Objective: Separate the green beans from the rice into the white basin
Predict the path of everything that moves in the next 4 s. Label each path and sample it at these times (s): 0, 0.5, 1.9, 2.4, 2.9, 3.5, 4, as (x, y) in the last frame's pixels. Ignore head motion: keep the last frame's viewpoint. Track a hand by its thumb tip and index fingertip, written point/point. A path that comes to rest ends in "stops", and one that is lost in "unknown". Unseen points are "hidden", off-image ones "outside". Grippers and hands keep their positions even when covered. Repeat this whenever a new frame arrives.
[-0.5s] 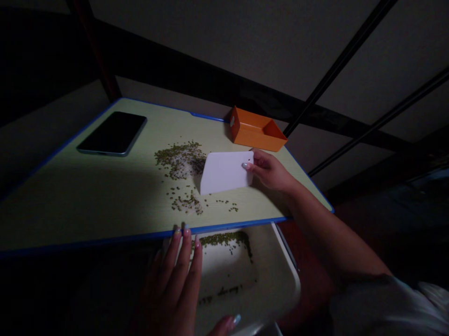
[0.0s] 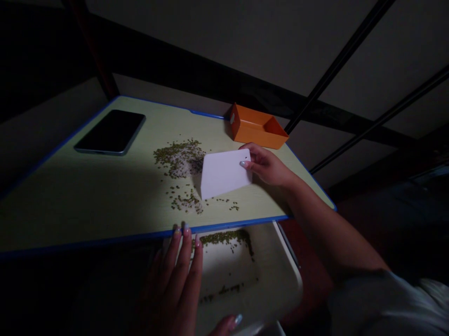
white plastic scraper: (225, 173) (228, 179) (235, 194) (236, 196) (236, 197) (239, 197) (252, 172)
right hand: (241, 164)/(241, 156) (243, 167)/(242, 161) (253, 188)/(248, 178) (252, 192)/(250, 182) (256, 190)/(253, 182) (259, 189)/(256, 181) (275, 174)/(276, 166)

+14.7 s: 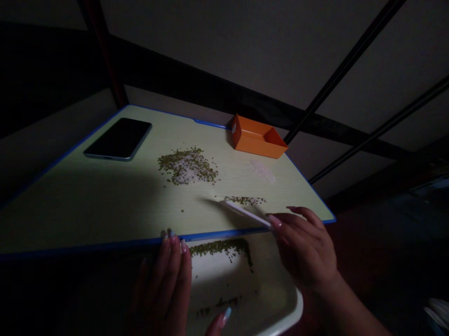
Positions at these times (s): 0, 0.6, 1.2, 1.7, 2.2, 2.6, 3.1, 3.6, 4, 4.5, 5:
white plastic scraper: (249, 215) (235, 212) (227, 203) (229, 194) (238, 192) (235, 190) (234, 191) (235, 189) (234, 195) (233, 189) (233, 194)
right hand: (277, 234)/(266, 223) (266, 234)/(253, 232) (254, 224)/(243, 216) (252, 215)/(245, 198) (259, 211)/(253, 192) (257, 207)/(250, 187) (257, 210)/(251, 190) (256, 205)/(249, 186) (259, 211)/(250, 194) (257, 208)/(249, 191) (261, 210)/(252, 196)

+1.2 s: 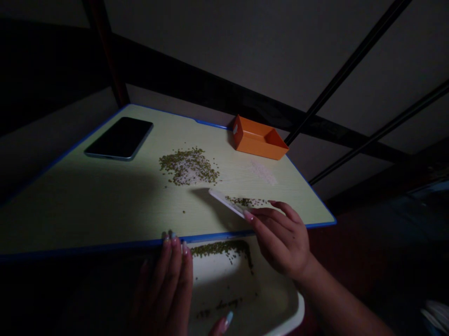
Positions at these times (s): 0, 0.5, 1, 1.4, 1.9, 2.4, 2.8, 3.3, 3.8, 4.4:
white plastic scraper: (229, 204) (231, 195) (241, 194) (237, 192) (236, 192) (237, 191) (236, 196) (235, 191) (235, 195) (229, 200)
right hand: (256, 226)/(245, 217) (254, 217)/(248, 200) (261, 213)/(256, 194) (259, 209)/(253, 189) (258, 211)/(254, 192) (258, 207)/(252, 188) (260, 212)/(252, 196) (259, 209)/(251, 192) (263, 211)/(255, 197) (257, 218)/(246, 206)

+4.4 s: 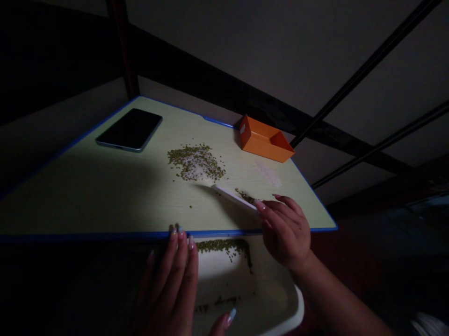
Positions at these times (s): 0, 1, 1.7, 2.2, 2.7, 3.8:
white plastic scraper: (237, 198) (240, 194) (239, 190) (239, 200) (235, 193) (213, 202)
left hand: (217, 307)/(199, 249) (216, 305)/(198, 249) (216, 307)/(198, 249) (216, 309)/(198, 249) (212, 305)/(196, 249) (198, 304)/(173, 251)
right hand: (263, 217)/(256, 204) (266, 214)/(258, 199) (261, 207)/(258, 192) (267, 216)/(259, 204) (262, 207)/(256, 194) (237, 192)/(229, 179)

